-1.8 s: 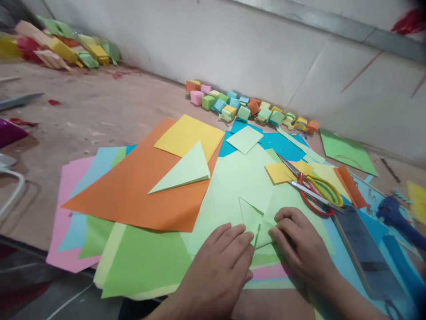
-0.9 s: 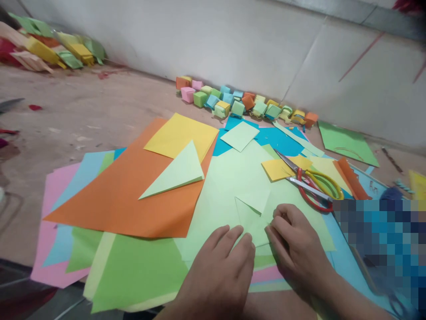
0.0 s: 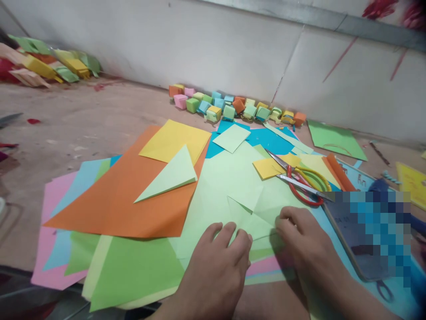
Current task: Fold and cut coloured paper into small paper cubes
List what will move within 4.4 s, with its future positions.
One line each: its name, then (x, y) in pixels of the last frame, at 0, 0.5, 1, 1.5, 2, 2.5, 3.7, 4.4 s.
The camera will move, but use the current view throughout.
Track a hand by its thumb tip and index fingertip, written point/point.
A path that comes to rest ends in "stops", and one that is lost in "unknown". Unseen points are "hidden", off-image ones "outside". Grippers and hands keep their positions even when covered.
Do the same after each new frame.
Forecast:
light green folded paper square: (252, 213) (252, 214) (254, 216) (238, 219) (235, 221) (232, 225) (241, 226) (241, 222)
left hand: (244, 250)/(251, 242) (256, 257)/(257, 239) (254, 266)/(249, 246) (261, 260)/(261, 235) (230, 254)/(241, 258) (236, 260)/(237, 264) (240, 257)/(234, 274) (236, 248)/(237, 257)
right hand: (281, 228)/(274, 233) (292, 246)/(276, 238) (288, 246)/(284, 259) (275, 247)/(264, 241) (286, 238)/(268, 232) (272, 251)/(260, 246) (251, 228)/(266, 240) (248, 226)/(266, 238)

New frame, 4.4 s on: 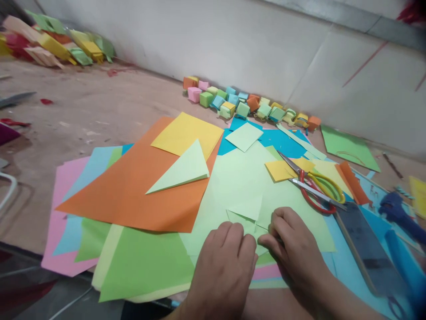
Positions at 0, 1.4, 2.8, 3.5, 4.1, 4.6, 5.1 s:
light green folded paper square: (252, 224) (255, 228) (253, 228) (254, 233) (259, 233) (258, 235) (256, 230)
left hand: (245, 249)/(246, 259) (248, 248)/(260, 231) (245, 278)/(258, 251) (242, 265)/(244, 273) (246, 250)/(249, 257) (243, 237)/(243, 245) (236, 229)/(238, 221)
right hand: (259, 229)/(277, 242) (281, 258)/(270, 255) (274, 267)/(262, 268) (280, 257)/(266, 250) (280, 260)/(271, 252) (276, 239)/(274, 245) (273, 229)/(275, 239)

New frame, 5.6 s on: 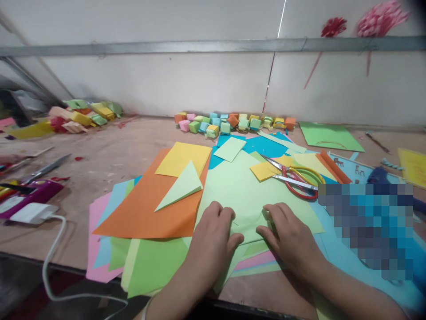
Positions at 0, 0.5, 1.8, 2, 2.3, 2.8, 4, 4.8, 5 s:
light green folded paper square: (249, 227) (256, 189) (242, 180) (241, 180) (242, 178) (241, 180) (240, 186) stops
left hand: (235, 232)/(234, 222) (245, 193)/(242, 188) (238, 181)/(228, 187) (237, 180)/(225, 188) (236, 181)/(225, 184) (235, 183)/(223, 173) (238, 189)/(237, 181) (238, 188)/(235, 182) (237, 184)/(234, 181)
right hand: (263, 223)/(264, 215) (269, 189)/(277, 200) (254, 178)/(256, 182) (253, 176)/(256, 186) (253, 177)/(259, 188) (253, 177)/(262, 168) (250, 184)/(251, 182) (246, 187)/(249, 185) (246, 189)/(248, 186)

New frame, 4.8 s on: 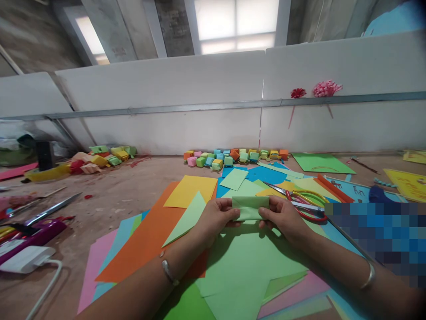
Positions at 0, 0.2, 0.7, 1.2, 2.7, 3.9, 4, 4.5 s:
light green folded paper square: (250, 208) (250, 208) (251, 212) (254, 204) (250, 216) (257, 214) (257, 215) (254, 210)
left hand: (249, 211)/(245, 207) (247, 207)/(243, 206) (245, 210)/(243, 204) (236, 191)/(244, 196) (246, 227)/(255, 214) (251, 218)/(256, 225) (251, 218)/(256, 224) (242, 215)/(253, 211)
right hand: (256, 210)/(258, 209) (256, 212)/(257, 211) (261, 213)/(253, 206) (265, 209)/(261, 205) (258, 215)/(260, 221) (259, 211)/(256, 204) (258, 210)/(256, 206) (259, 209)/(267, 209)

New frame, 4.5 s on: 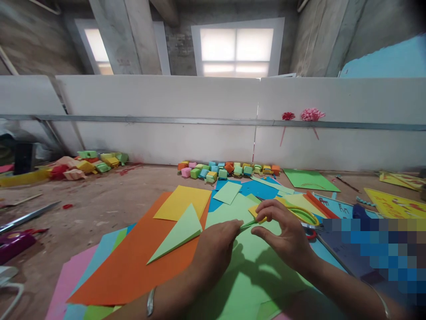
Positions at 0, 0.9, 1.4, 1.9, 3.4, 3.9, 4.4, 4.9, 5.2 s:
light green folded paper square: (247, 226) (249, 233) (249, 235) (252, 235) (238, 229) (244, 232) stops
left hand: (235, 231)/(246, 227) (238, 243)/(245, 245) (236, 240)/(241, 248) (252, 245)/(250, 254) (243, 229)/(248, 236) (232, 237)/(244, 237) (230, 237)/(244, 232) (235, 243)/(240, 253) (233, 241)/(241, 247)
right hand: (252, 226)/(259, 225) (252, 229)/(253, 218) (255, 225)/(253, 223) (257, 218)/(256, 226) (251, 231)/(249, 232) (260, 228)/(249, 234) stops

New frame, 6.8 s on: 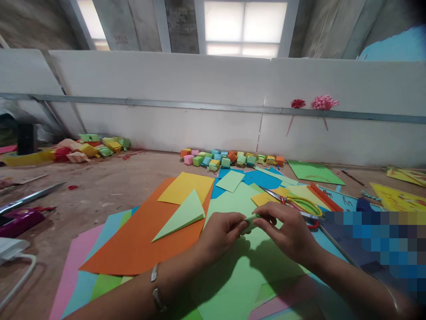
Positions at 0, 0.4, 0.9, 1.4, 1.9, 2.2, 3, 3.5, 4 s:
light green folded paper square: (248, 223) (252, 220) (246, 235) (242, 236) (250, 234) (245, 237) (252, 233) (254, 231) (254, 230)
left hand: (248, 223)/(247, 235) (249, 235)/(246, 240) (234, 243)/(235, 227) (230, 240)/(230, 254) (230, 240)/(230, 255) (228, 243)/(228, 255) (239, 246)/(231, 255) (241, 240)/(244, 230) (241, 237)/(249, 224)
right hand: (255, 218)/(255, 221) (263, 205)/(266, 213) (257, 222)/(256, 222) (248, 235)/(243, 235) (272, 228)/(267, 235) (260, 251)/(257, 257) (276, 230)/(272, 234) (269, 236)/(259, 218) (264, 225)/(260, 218)

